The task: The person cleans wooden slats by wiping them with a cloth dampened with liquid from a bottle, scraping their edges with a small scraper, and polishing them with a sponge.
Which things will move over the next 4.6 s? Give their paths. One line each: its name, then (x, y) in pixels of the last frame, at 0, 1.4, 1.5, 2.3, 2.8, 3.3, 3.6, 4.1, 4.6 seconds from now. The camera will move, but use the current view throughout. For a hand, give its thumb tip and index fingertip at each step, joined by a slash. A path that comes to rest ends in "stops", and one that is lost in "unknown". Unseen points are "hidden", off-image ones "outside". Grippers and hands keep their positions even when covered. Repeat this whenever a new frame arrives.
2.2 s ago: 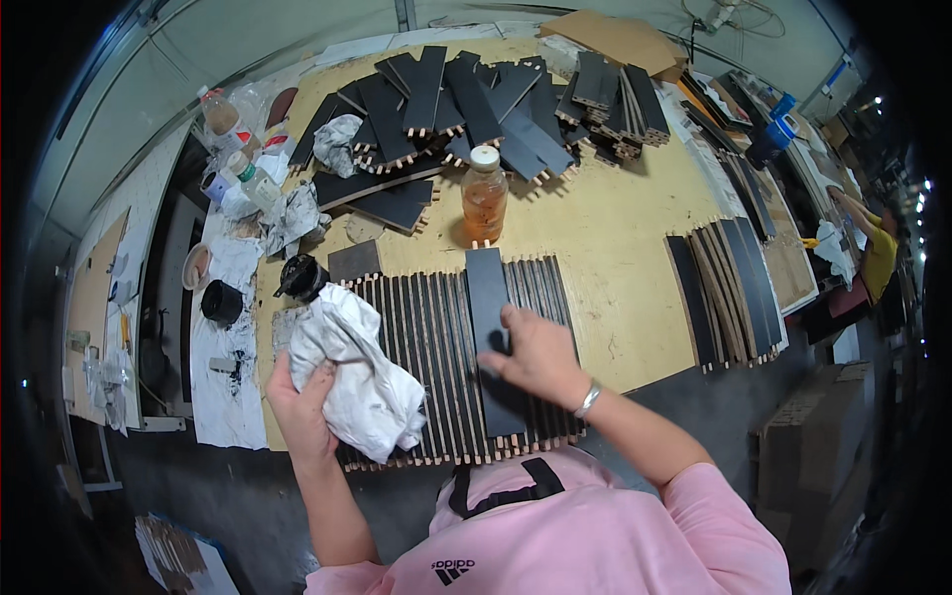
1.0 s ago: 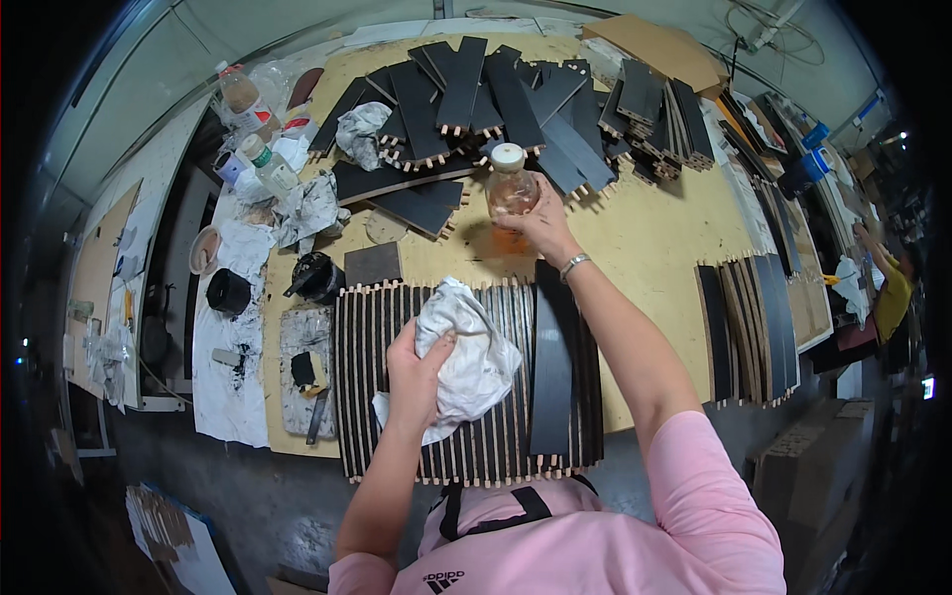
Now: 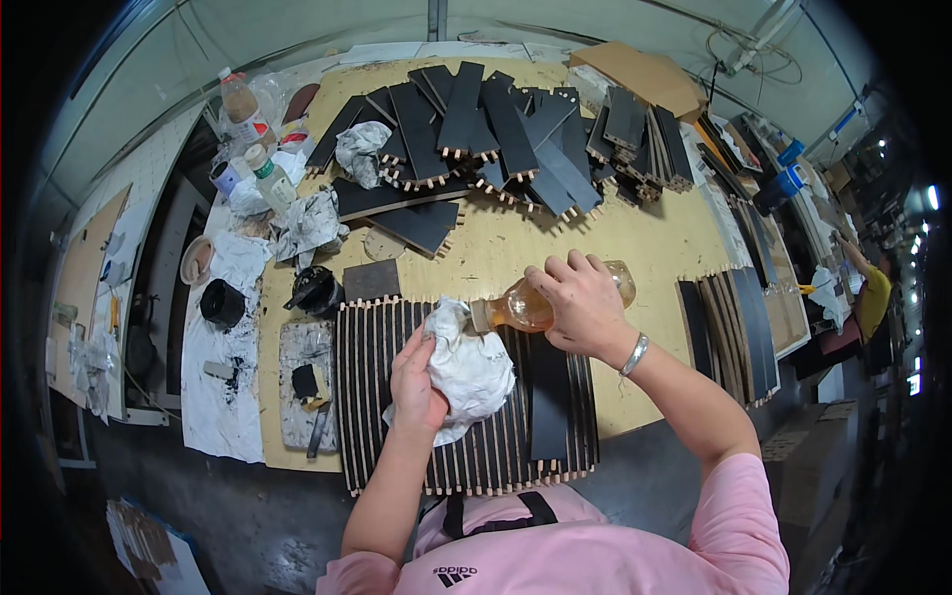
white cloth: (467, 369) (503, 356) (497, 399) (510, 379) (515, 280) (565, 390) (554, 333) (507, 296) (592, 417)
bottle of amber liquid: (550, 300) (490, 211) stops
black wooden slat: (547, 379) (553, 358) (551, 359) (554, 361) (557, 359) (567, 349) (545, 398) (535, 413) (650, 347)
left hand: (432, 338)/(441, 314) (501, 375)/(509, 342) (542, 428)/(567, 417) (536, 397)/(543, 396) (557, 292)/(568, 283) (559, 420)/(584, 395) (546, 342)/(561, 320) (493, 283)/(504, 264) (548, 464)/(582, 461)
right hand: (559, 315)/(537, 286) (533, 442)/(575, 396) (532, 445)/(572, 412) (538, 441)/(574, 418) (539, 440)/(574, 417) (583, 391)/(561, 373) (575, 400)/(547, 388) (568, 430)/(534, 427) (668, 379)/(631, 375)

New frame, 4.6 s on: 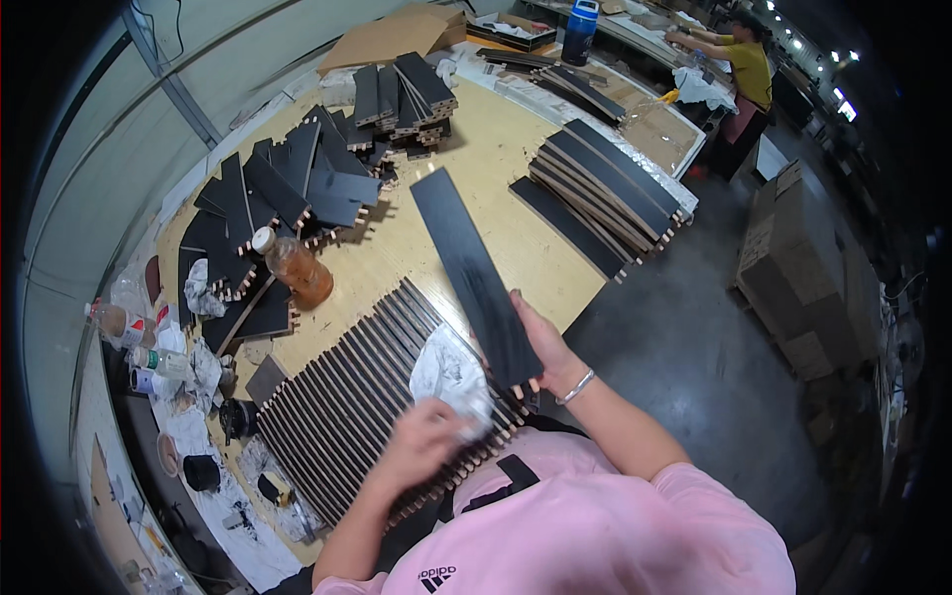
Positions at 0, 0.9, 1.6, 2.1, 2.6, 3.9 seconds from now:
white cloth: (451, 379) (399, 355) (400, 357) (419, 337) hidden (445, 307)
black wooden slat: (474, 278) (464, 361) (569, 216) (579, 216) hidden hidden
left hand: (447, 440)/(470, 421) (383, 310)/(380, 293) (406, 357)/(393, 343) (409, 339)/(374, 305) (615, 159)/(586, 179) (575, 208)/(548, 208)
right hand: (512, 294)/(473, 315) (494, 394)/(482, 370) (581, 245)/(584, 225) (636, 176)/(643, 164) (612, 158)/(587, 170) (620, 173)/(598, 183)

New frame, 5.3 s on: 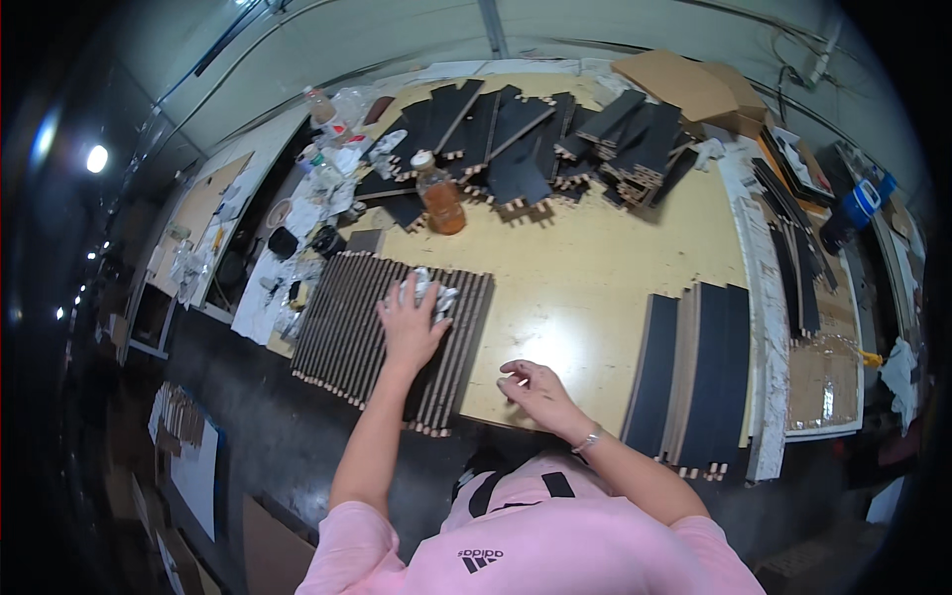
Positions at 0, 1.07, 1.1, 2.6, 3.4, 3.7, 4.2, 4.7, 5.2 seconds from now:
white cloth: (425, 297) (437, 358) (442, 385) (448, 305) (493, 351) (465, 375) (444, 283) (359, 312) (350, 302)
black wooden slat: (470, 354) (509, 328) (518, 339) (494, 355) (545, 348) (551, 352) (527, 368) (616, 367) (616, 367)
black wooden slat: hidden hidden hidden hidden hidden hidden hidden (453, 355) (476, 356)
left hand: (440, 322)/(434, 286) (446, 399)/(459, 399) (442, 439)/(456, 444) (453, 283)/(463, 267) (494, 399)/(518, 377) (448, 380)/(463, 354) (425, 258)/(434, 245) (319, 275)/(326, 266) (331, 282)/(332, 246)
right hand: (497, 386)/(501, 374) (523, 357)/(491, 355) (535, 353)/(501, 351) (515, 383)/(488, 381) (576, 370)/(531, 359) (581, 358)/(531, 353) (528, 388)/(535, 372) (523, 367)/(542, 352) (473, 363)/(478, 375)

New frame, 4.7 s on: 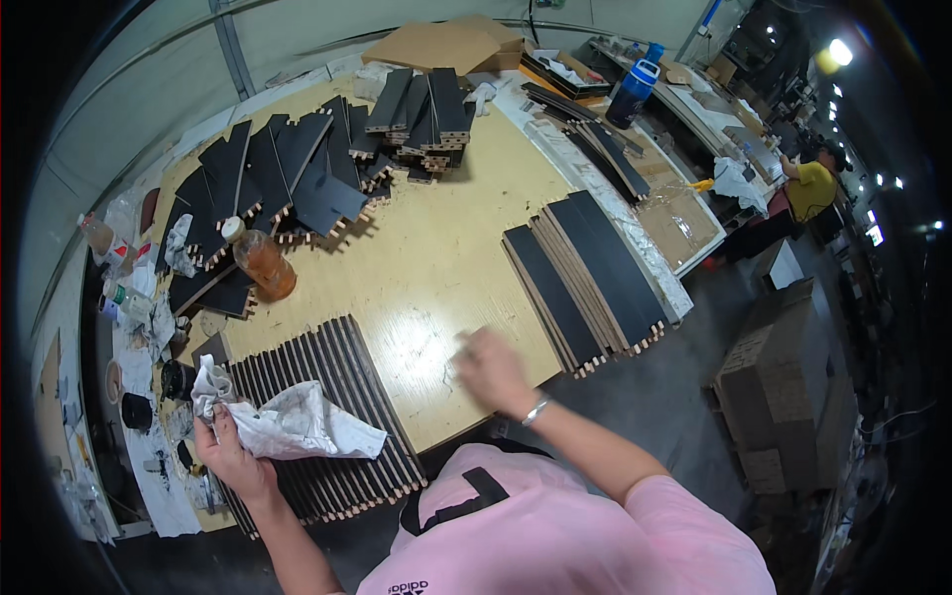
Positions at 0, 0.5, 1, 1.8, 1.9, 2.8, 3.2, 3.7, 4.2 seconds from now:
white cloth: (286, 419) (273, 415) (410, 344) (407, 411) (351, 396) stops
black wooden slat: (387, 399) (407, 385) (427, 387) (491, 297) (477, 301) (397, 312) (420, 298) (459, 281) (485, 277)
black wooden slat: hidden (382, 393) (384, 369) stops
yellow and black sponge: (187, 455) (187, 455) (187, 455) (187, 455) (192, 451) (241, 420) (397, 379) (474, 396) (555, 398)
left hand: (216, 408)/(216, 394) (237, 406)/(210, 365) (399, 348)/(394, 335) (378, 418)/(384, 403) (322, 392)/(315, 373) (258, 437)/(225, 414) (399, 397)/(380, 378) (448, 419)/(447, 405) (506, 418)/(525, 392)
right hand: (457, 363)/(462, 341) (408, 393)/(417, 401) (451, 382)/(421, 381) (531, 295)/(478, 314) (526, 299)/(468, 317) (424, 305)/(388, 324) (439, 297)/(416, 306) (467, 293)/(453, 285) (490, 287)/(475, 280)

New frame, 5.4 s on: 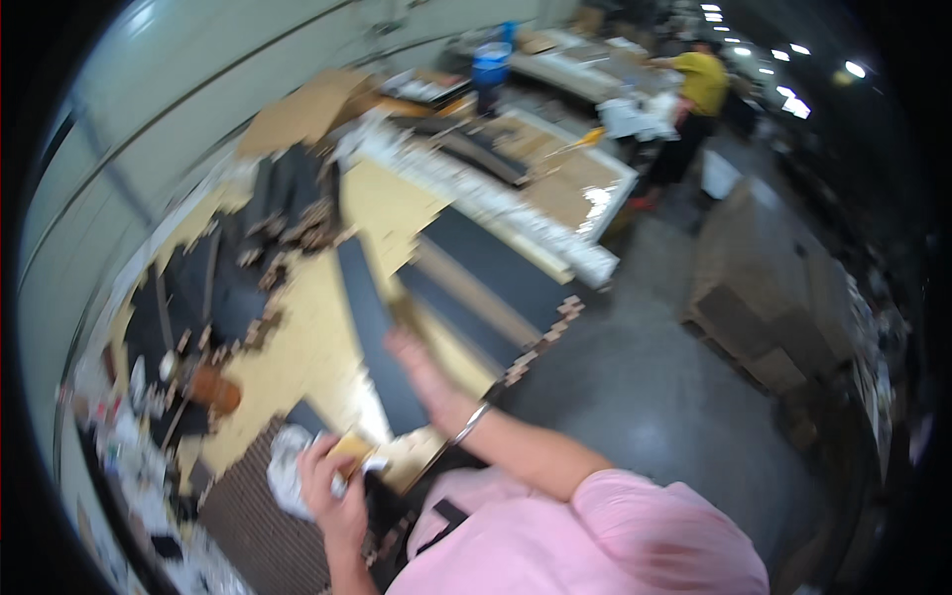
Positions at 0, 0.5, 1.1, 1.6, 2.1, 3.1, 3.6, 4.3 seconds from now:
black wooden slat: (375, 335) (364, 336) (348, 341) (351, 383) (361, 423) (379, 371) (365, 377) (344, 404)
yellow and black sponge: (353, 452) (341, 454) (363, 440) (309, 447) (187, 403) (267, 454) (343, 456) (318, 422)
left hand: (357, 471)/(349, 462) (375, 473)/(362, 458) (394, 463)/(390, 449) (362, 462)/(340, 449) (235, 409)/(213, 397) (299, 462)/(277, 445) (383, 471)/(360, 455) (357, 435)/(342, 419)
right hand: (386, 337)/(378, 337) (385, 332)/(356, 348) (374, 338)/(347, 359) (391, 393)/(363, 394) (412, 426)/(378, 437) (389, 378)/(358, 377) (376, 358)/(351, 392) (372, 394)/(357, 437)

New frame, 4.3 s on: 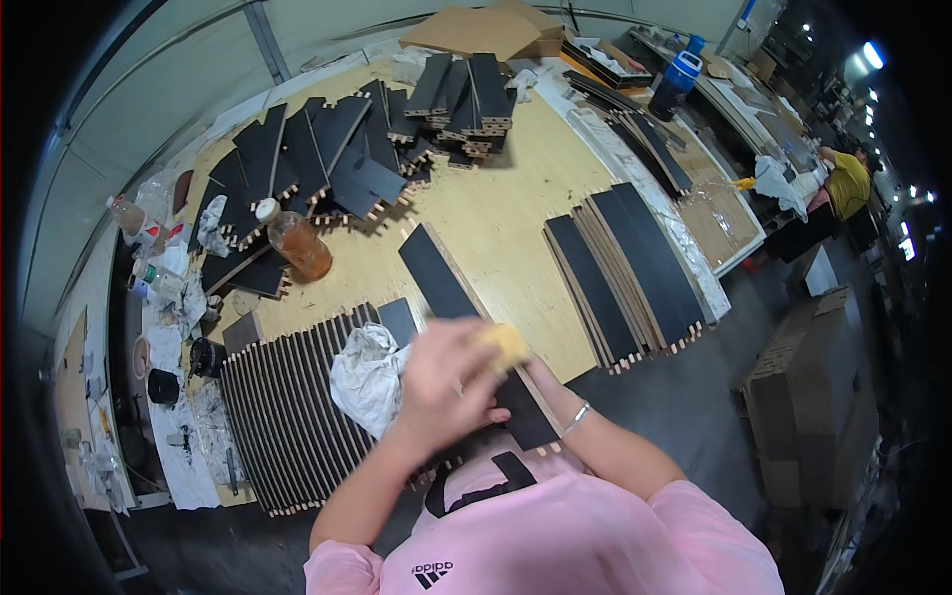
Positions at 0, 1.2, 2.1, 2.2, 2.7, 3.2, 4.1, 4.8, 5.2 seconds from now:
white cloth: (369, 378) (369, 378) (369, 378) (369, 378) (369, 378) (293, 423) (430, 498) (383, 348) (359, 343)
black wooden slat: (469, 327) (518, 281) (528, 280) (530, 281) (447, 330) (411, 383) (493, 379) (463, 418) (454, 428)
yellow and black sponge: (501, 348) (506, 417) (457, 406) (424, 408) (202, 434) stops
left hand: (492, 370)/(491, 349) (501, 437)/(501, 414) (457, 428)/(459, 410) (426, 427)/(417, 408) (189, 442)/(200, 442) (357, 420)/(344, 384) (458, 485)/(477, 482) (408, 335)/(417, 312) (406, 320)/(402, 287)
right hand: (503, 330)/(468, 367) (537, 277)/(519, 286) (553, 270)/(526, 276) (548, 273)/(523, 283) (467, 319)/(443, 333) (423, 375)/(404, 380) (501, 374)/(481, 373) (469, 437)/(455, 422) (453, 458)/(441, 439)

